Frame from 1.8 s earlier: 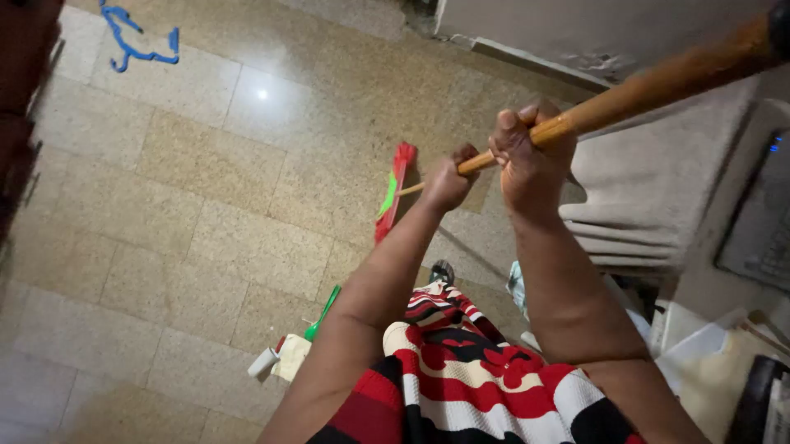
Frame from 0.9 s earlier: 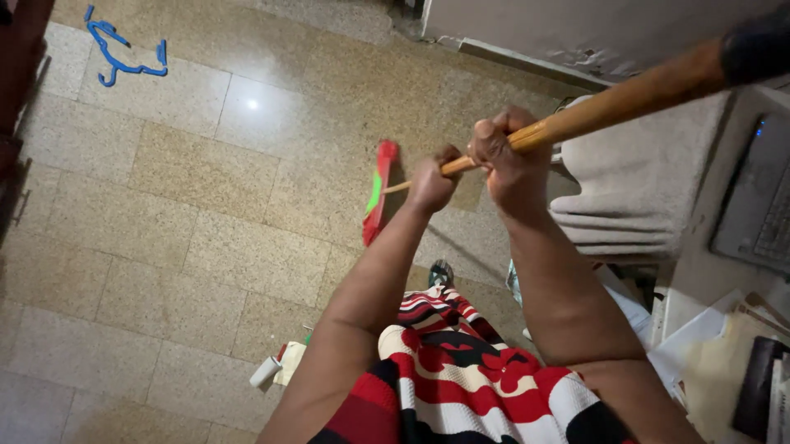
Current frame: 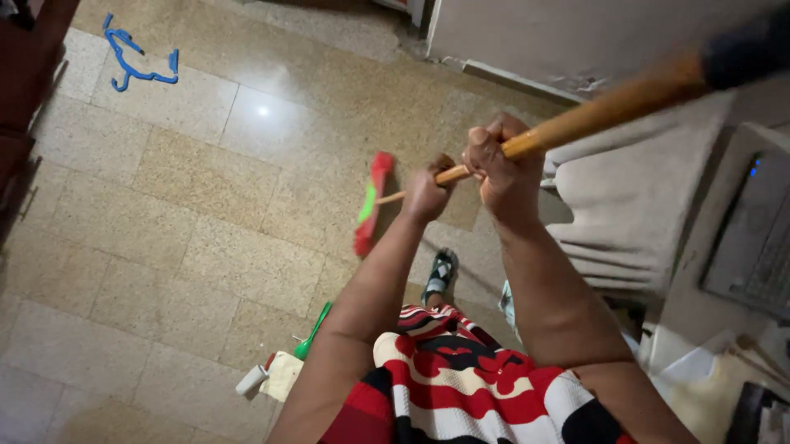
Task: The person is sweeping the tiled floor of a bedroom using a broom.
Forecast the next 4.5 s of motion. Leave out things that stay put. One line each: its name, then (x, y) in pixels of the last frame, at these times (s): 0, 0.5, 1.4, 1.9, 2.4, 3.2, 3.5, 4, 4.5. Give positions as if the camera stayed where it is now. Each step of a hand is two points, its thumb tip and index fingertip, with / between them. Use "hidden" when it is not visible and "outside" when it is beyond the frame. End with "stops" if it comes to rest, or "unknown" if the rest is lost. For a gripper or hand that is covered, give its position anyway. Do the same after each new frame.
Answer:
wooden-handled broom with red and green head: (454, 174) (543, 154) (563, 132) (521, 111) (578, 111) (537, 79) (517, 66) (482, 57) (527, 42)
left hand: (459, 175)/(456, 167) (539, 165)/(540, 155) (556, 144)/(556, 134) (513, 123)/(512, 117) (574, 128)/(574, 118) (527, 104)/(523, 101) (529, 90)/(530, 79) (478, 80)/(474, 75) (531, 73)/(531, 66)
right hand: (474, 133)/(491, 152) (582, 94)/(597, 116) (619, 65)/(633, 86) (568, 53)/(580, 72) (626, 27)/(645, 52) outside/(600, 7) outside/(545, 1) outside outside

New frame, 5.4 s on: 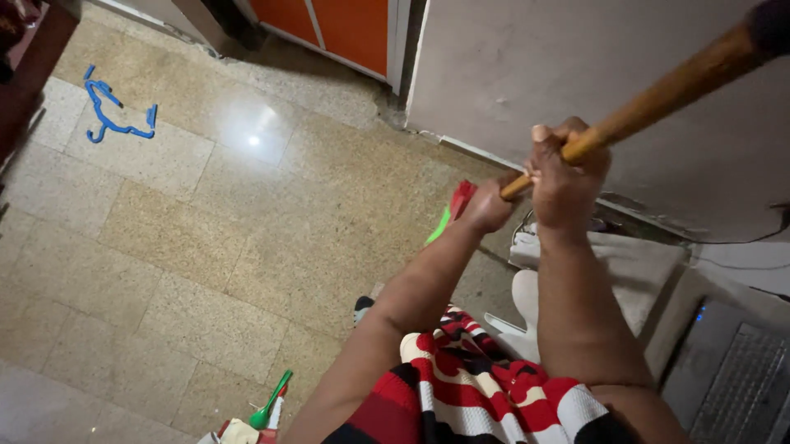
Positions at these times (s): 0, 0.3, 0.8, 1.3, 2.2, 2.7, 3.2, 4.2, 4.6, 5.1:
wooden-handled broom with red and green head: (517, 186) (473, 169) (550, 171) (503, 149) (523, 118) (532, 106) (440, 77) (377, 42) (390, 34) (382, 37)
left hand: (524, 197)/(531, 177) (479, 178)/(483, 165) (541, 185)/(542, 172) (495, 156)/(497, 150) (516, 142)/(521, 130) (522, 132)/(526, 121) (454, 101)/(451, 92) (396, 71)/(396, 66) (401, 61)/(393, 59) (403, 49)/(395, 53)
right hand: (538, 130)/(548, 159) (492, 117)/(506, 141) (606, 112)/(621, 136) (550, 95)/(564, 109) (562, 50)/(577, 64) (578, 24)/(594, 40) outside/(456, 10) outside outside outside

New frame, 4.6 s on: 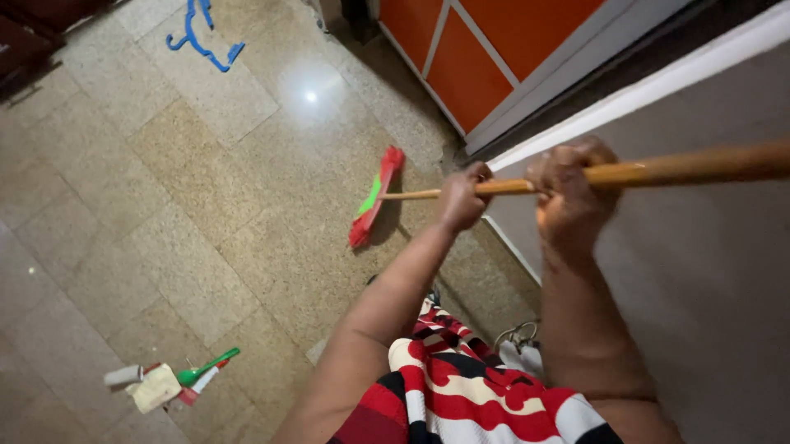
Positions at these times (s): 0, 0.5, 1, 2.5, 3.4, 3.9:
wooden-handled broom with red and green head: (504, 187) (495, 193) (474, 188) (326, 209) (359, 165) (383, 114)
left hand: (495, 188)/(489, 181) (505, 187)/(495, 184) (469, 178)/(462, 174) (364, 205)/(362, 189) (394, 162)/(391, 154) (397, 113)/(388, 113)
right hand: (571, 150)/(575, 169) (519, 149)/(534, 163) (523, 152)/(536, 170) (250, 177)/(286, 183) (294, 114)/(329, 129) (365, 41)/(394, 52)

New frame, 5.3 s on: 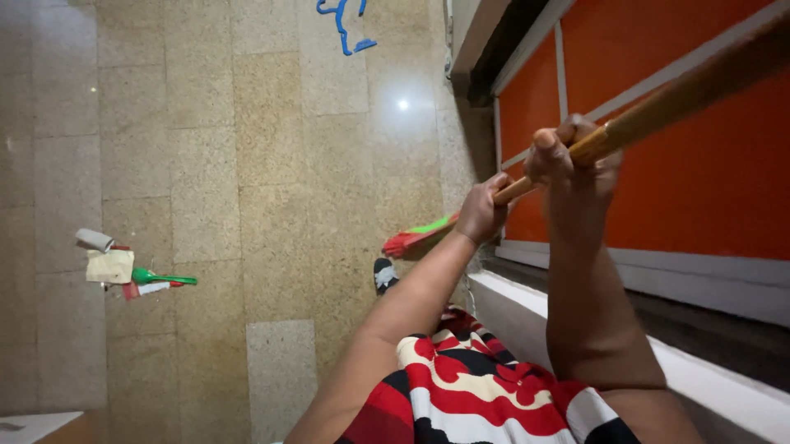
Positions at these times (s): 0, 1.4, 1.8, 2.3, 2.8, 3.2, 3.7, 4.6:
wooden-handled broom with red and green head: (513, 190) (312, 166) (307, 183) (293, 197) (268, 223) (250, 263) (260, 282) (272, 299)
left hand: (521, 192)/(515, 189) (340, 170)/(335, 152) (333, 179)/(322, 169) (323, 185)/(319, 184) (297, 198)/(294, 204) (287, 237)/(281, 240) (292, 251)/(290, 251) (302, 261)/(298, 261)
right hand: (549, 136)/(567, 164) (260, 157)/(285, 143) (239, 184)/(266, 167) (223, 208)/(248, 193) (176, 241)/(203, 228) (150, 310)/(169, 282) (162, 338)/(183, 303) (190, 368)/(210, 340)

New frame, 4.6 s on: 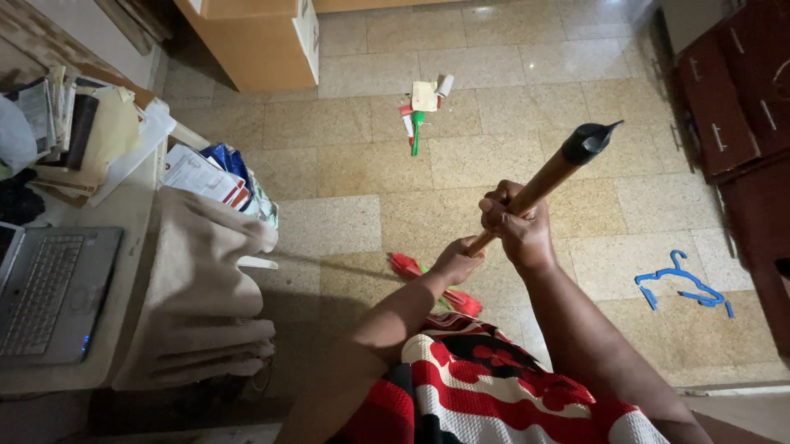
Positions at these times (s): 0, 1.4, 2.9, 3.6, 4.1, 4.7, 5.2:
wooden-handled broom with red and green head: (481, 241) (518, 241) (491, 247) (487, 254) (485, 260) stops
left hand: (485, 255)/(483, 251) (506, 248)/(506, 244) (492, 254)/(490, 238) (491, 255)/(486, 238) (489, 262)/(484, 248) stops
right hand: (482, 205)/(502, 217) (545, 205)/(566, 212) (491, 229)/(518, 232) (482, 243)/(508, 250) (482, 255)/(502, 257) (485, 259)/(505, 260) (474, 269)/(493, 274)

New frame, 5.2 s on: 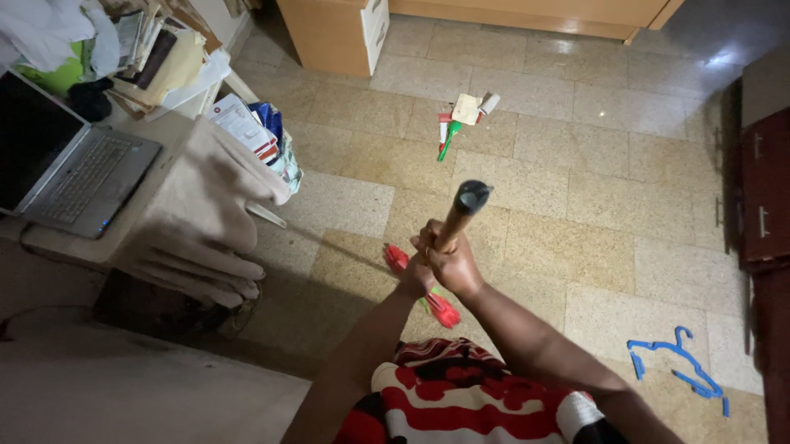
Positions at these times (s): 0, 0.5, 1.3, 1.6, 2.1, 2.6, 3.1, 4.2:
wooden-handled broom with red and green head: (437, 249) (439, 252) (440, 249) (440, 249) (440, 252) (440, 253) (451, 255) (454, 240)
left hand: (449, 261)/(453, 248) (448, 261)/(455, 251) (448, 261)/(455, 253) (448, 261)/(455, 253) (447, 258)/(454, 245) (449, 260)/(456, 251) (461, 257)/(463, 246) (454, 244)/(453, 246)
right hand: (414, 241)/(429, 250) (418, 242)/(433, 249) (419, 238)/(433, 246) (418, 239)/(432, 246) (419, 243)/(432, 249) (422, 246)/(433, 250) (442, 230)/(456, 241) (463, 208)/(475, 217)

